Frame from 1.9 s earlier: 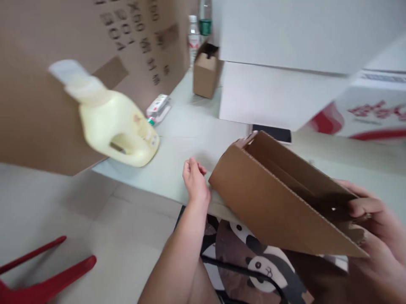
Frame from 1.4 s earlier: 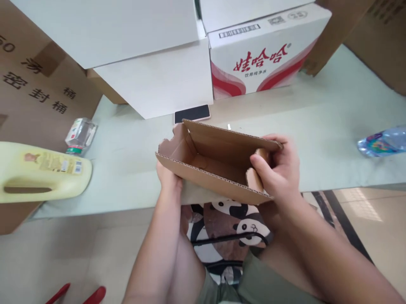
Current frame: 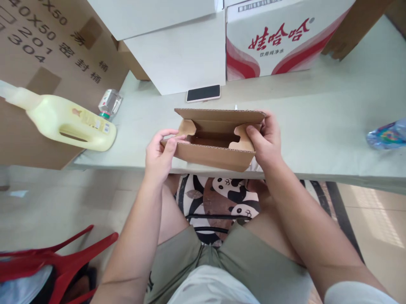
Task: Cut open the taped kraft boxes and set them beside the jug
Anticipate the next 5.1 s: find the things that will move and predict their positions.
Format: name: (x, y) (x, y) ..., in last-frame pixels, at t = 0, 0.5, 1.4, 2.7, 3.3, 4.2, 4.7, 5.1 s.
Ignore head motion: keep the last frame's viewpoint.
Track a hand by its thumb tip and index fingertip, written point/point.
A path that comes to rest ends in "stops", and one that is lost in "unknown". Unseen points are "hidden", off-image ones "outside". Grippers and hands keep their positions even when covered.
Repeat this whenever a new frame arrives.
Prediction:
small kraft cardboard box: (216, 139) (217, 138) (199, 126) (199, 136) stops
white utility knife: (236, 107) (236, 107) (236, 107) (260, 119) (236, 162) (227, 162) (242, 162) (251, 136)
left hand: (175, 138)/(178, 132) (182, 132)/(187, 126) (187, 152)/(186, 153) (188, 119)/(187, 108) (186, 118)/(185, 107) (187, 119)/(186, 107) (187, 119)/(186, 107) (184, 119)/(181, 105)
right hand: (246, 127)/(248, 117) (259, 123)/(246, 120) (220, 143)/(210, 138) (257, 127)/(255, 118) (229, 163)/(218, 161) (220, 160)/(213, 164) (232, 157)/(222, 165) (242, 131)/(239, 130)

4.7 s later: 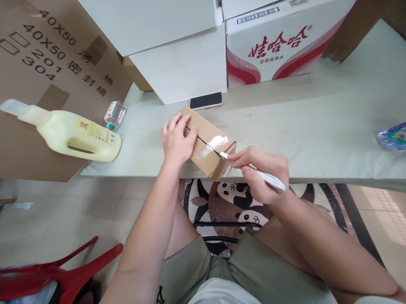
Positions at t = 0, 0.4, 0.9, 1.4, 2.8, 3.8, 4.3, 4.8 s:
small kraft cardboard box: (206, 144) (204, 145) (186, 156) (195, 149) (189, 168) (242, 103) outside (399, 11)
white utility knife: (252, 170) (257, 141) (249, 136) stops
left hand: (193, 128)/(191, 116) (190, 127)/(186, 114) (158, 152)/(166, 150) (167, 161)/(168, 156) unknown
right hand: (244, 166)/(234, 175) (249, 138)/(246, 136) (221, 168)/(217, 154) (217, 166)/(219, 136) (241, 137)/(243, 148) (275, 115)/(279, 127) outside (371, 67)/(398, 44)

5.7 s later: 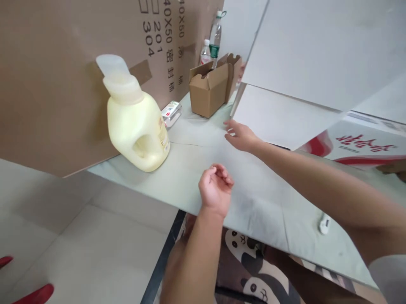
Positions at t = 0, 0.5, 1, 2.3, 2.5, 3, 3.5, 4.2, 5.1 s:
small kraft cardboard box: (211, 88) (216, 94) (289, 202) (318, 217) (319, 218) (278, 182) (310, 189) (304, 205) (315, 210)
white utility knife: (325, 223) (325, 223) (325, 223) (325, 223) (325, 223) (325, 223) (325, 223) (325, 223) outside
left hand: (216, 167)/(219, 170) (207, 167)/(210, 170) (220, 173)/(224, 164) (328, 215)/(330, 211) (337, 258)/(342, 214) (299, 204)/(281, 175) (294, 196)/(292, 209) (327, 199)/(310, 182) (311, 194)/(312, 184)
right hand: (227, 138)/(222, 125) (208, 97)/(221, 88) (323, 201)/(316, 187) outside/(391, 227) outside/(388, 225) (367, 221)/(342, 203) (385, 241)/(367, 209) (381, 246)/(344, 218) outside

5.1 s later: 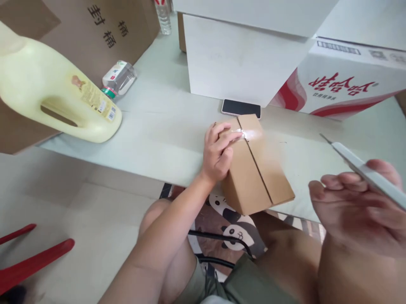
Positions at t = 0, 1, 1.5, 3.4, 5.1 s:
small kraft cardboard box: (255, 165) (252, 163) (252, 162) (247, 144) (234, 155)
white utility knife: (365, 171) (275, 166) (273, 165) (298, 141) (298, 141)
left hand: (230, 147)/(242, 138) (239, 153)/(241, 139) (238, 152)/(241, 140) (202, 130)/(207, 136) unknown
right hand: (347, 187)/(346, 162) (262, 166)/(256, 154) (262, 164)/(254, 155) (269, 182)/(268, 158) (295, 161)/(285, 164)

